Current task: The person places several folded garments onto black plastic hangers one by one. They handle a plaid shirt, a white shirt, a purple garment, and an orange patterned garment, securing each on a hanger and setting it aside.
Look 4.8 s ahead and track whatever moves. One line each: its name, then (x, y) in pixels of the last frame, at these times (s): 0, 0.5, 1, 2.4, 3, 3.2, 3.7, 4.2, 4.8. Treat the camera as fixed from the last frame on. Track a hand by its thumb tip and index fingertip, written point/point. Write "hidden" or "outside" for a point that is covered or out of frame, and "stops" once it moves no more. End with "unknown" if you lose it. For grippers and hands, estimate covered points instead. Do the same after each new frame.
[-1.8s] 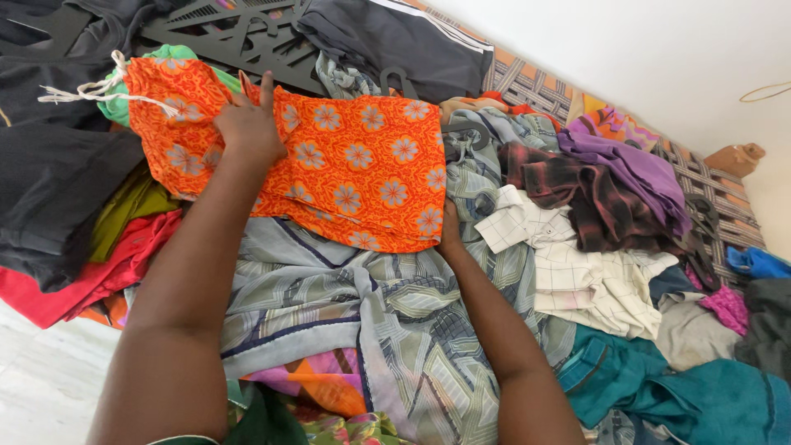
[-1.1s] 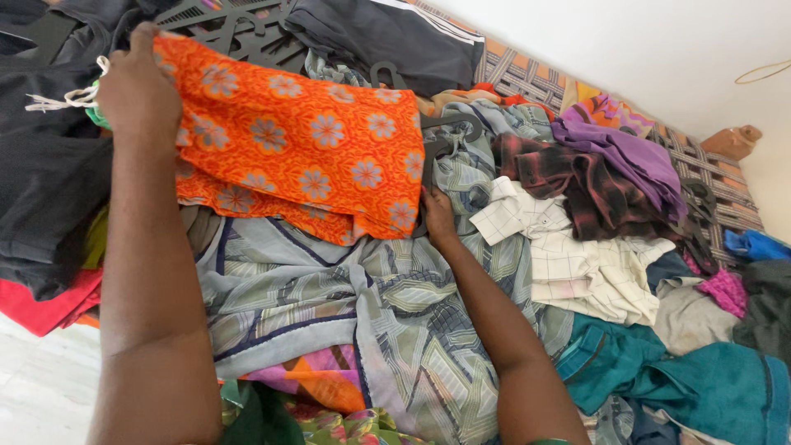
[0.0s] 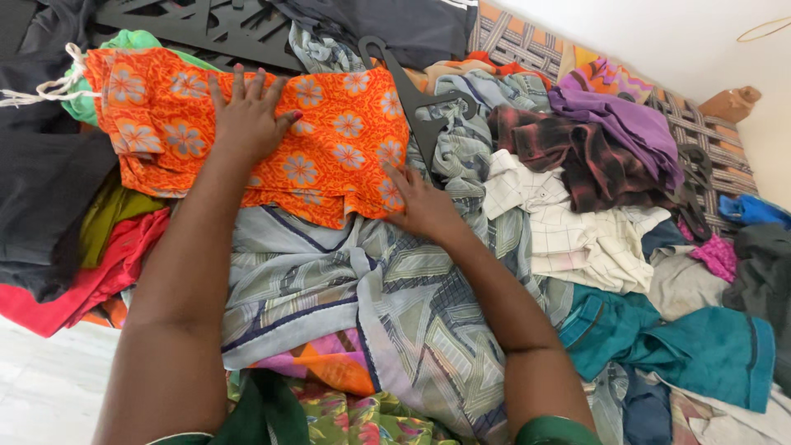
orange floral patterned garment: (266, 146) (259, 159) (246, 140) (264, 140) (250, 138) (247, 144) (248, 141) (240, 138) (256, 144)
black plastic hanger: (418, 121) (418, 121) (418, 121) (424, 124) (403, 99) (383, 107) (383, 105) (399, 109) (404, 123)
left hand: (299, 113)/(280, 76) (309, 106)/(293, 86) (390, 61)/(376, 65) (419, 177)/(407, 153) (392, 140)/(390, 109) (389, 134)/(386, 109) (376, 92)/(386, 98) (397, 195)/(382, 200) (398, 182)/(399, 189)
right hand: (391, 216)/(389, 162) (393, 218)/(402, 212) (408, 206)/(398, 183) (431, 178)/(441, 174) (417, 177)/(425, 172) (401, 186)/(408, 171) (388, 183)/(399, 158) (411, 174)/(418, 154) (405, 190)/(414, 169)

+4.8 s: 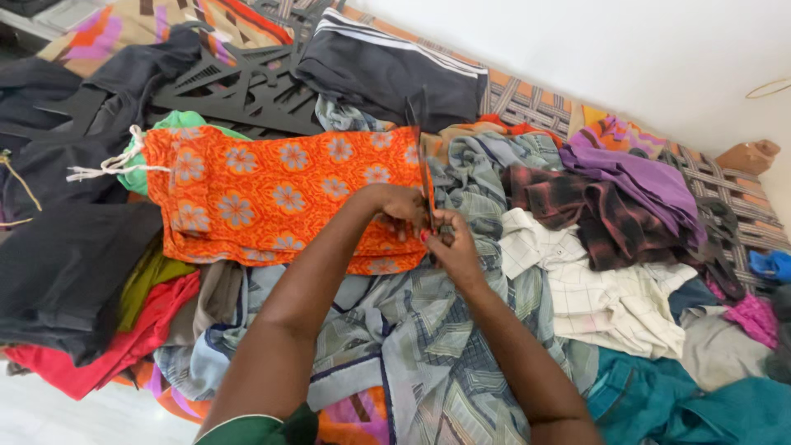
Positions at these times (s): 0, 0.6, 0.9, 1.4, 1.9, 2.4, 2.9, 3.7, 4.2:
orange floral patterned garment: (287, 195) (294, 184) (296, 179) (287, 188) (307, 190) (334, 193) (327, 185) (341, 177) (365, 160)
black plastic hanger: (425, 173) (412, 161) (419, 170) (388, 167) (399, 186) (364, 174) (356, 154) (358, 155) (344, 144)
left hand: (419, 226)/(420, 231) (423, 201)/(417, 214) (428, 206)/(426, 213) (393, 203)/(387, 204) (397, 217)/(386, 211) (378, 203)/(368, 207) (362, 196)/(359, 185) (353, 205)/(356, 194) (341, 198)/(344, 185)
right hand: (426, 234)/(435, 213) (441, 211)/(443, 200) (435, 195)/(436, 196) (430, 180)/(431, 179) (436, 164)/(435, 161) (465, 195)/(482, 169) (382, 262)/(381, 210) (424, 99)/(425, 108) (361, 257)/(367, 202)

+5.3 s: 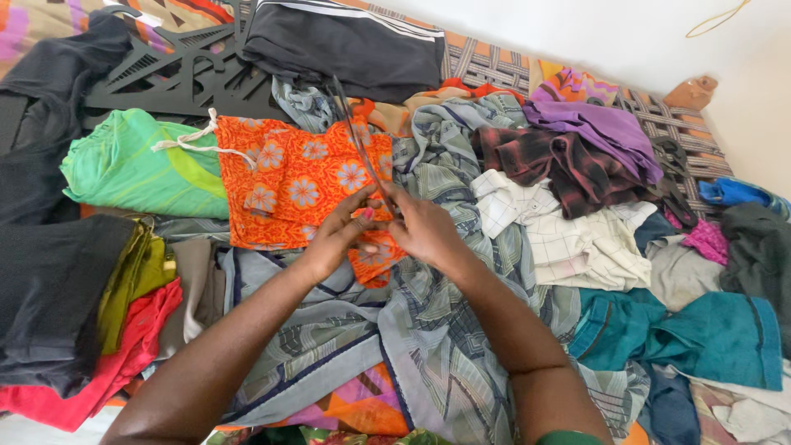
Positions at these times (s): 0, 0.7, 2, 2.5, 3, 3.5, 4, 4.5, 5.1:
orange floral patterned garment: (315, 192) (371, 154) (361, 160) (371, 184) (375, 177) (360, 186) (335, 184) (349, 147) (342, 157)
black plastic hanger: (368, 167) (424, 71) (404, 95) (397, 98) (405, 96) (388, 104) (362, 114) (418, 91) (387, 101)
left hand: (364, 211)/(371, 188) (367, 234)/(381, 222) (451, 215)/(449, 184) (266, 86)/(250, 52) (313, 94)/(270, 56) (283, 86)/(246, 42) (245, 75)/(243, 62) (397, 176)/(375, 143) (430, 197)/(433, 180)
right hand: (390, 225)/(389, 182) (480, 135)/(475, 105) (475, 181)/(473, 146) (491, 187)/(484, 155) (491, 181)/(489, 146) (475, 192)/(472, 158) (451, 205)/(448, 168) (490, 182)/(487, 148) (466, 188)/(466, 150)

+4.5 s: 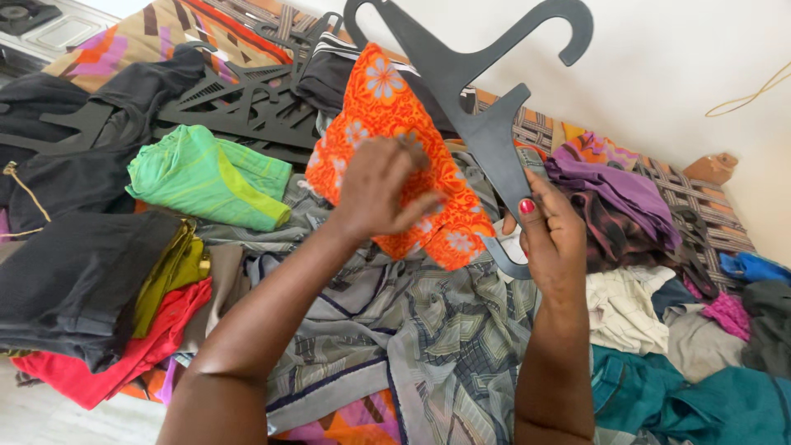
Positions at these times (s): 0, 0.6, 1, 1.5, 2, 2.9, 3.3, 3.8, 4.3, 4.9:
orange floral patterned garment: (395, 155) (383, 164) (385, 157) (412, 168) (419, 182) (424, 191) (480, 195) (612, 126) (639, 148) (589, 169)
black plastic hanger: (463, 111) (431, 118) (450, 109) (467, 106) (478, 122) (472, 118) (544, 124) (721, 92) (749, 150) (665, 207)
left hand: (436, 185)/(420, 153) (465, 207)/(470, 191) (483, 225)/(484, 201) (386, 139)/(356, 92) (360, 125)/(339, 86) (385, 125)/(338, 79) (408, 181)/(413, 142) (388, 187)/(381, 168) (374, 197)/(372, 182) (348, 167)/(340, 148)
right hand: (523, 200)/(522, 169) (499, 203)/(502, 169) (516, 200)/(515, 168) (528, 199)/(529, 165) (548, 216)/(549, 179) (556, 204)/(545, 196) (622, 199)/(607, 198) (728, 142)/(713, 142) (767, 190)/(760, 185) (607, 203)/(629, 181)

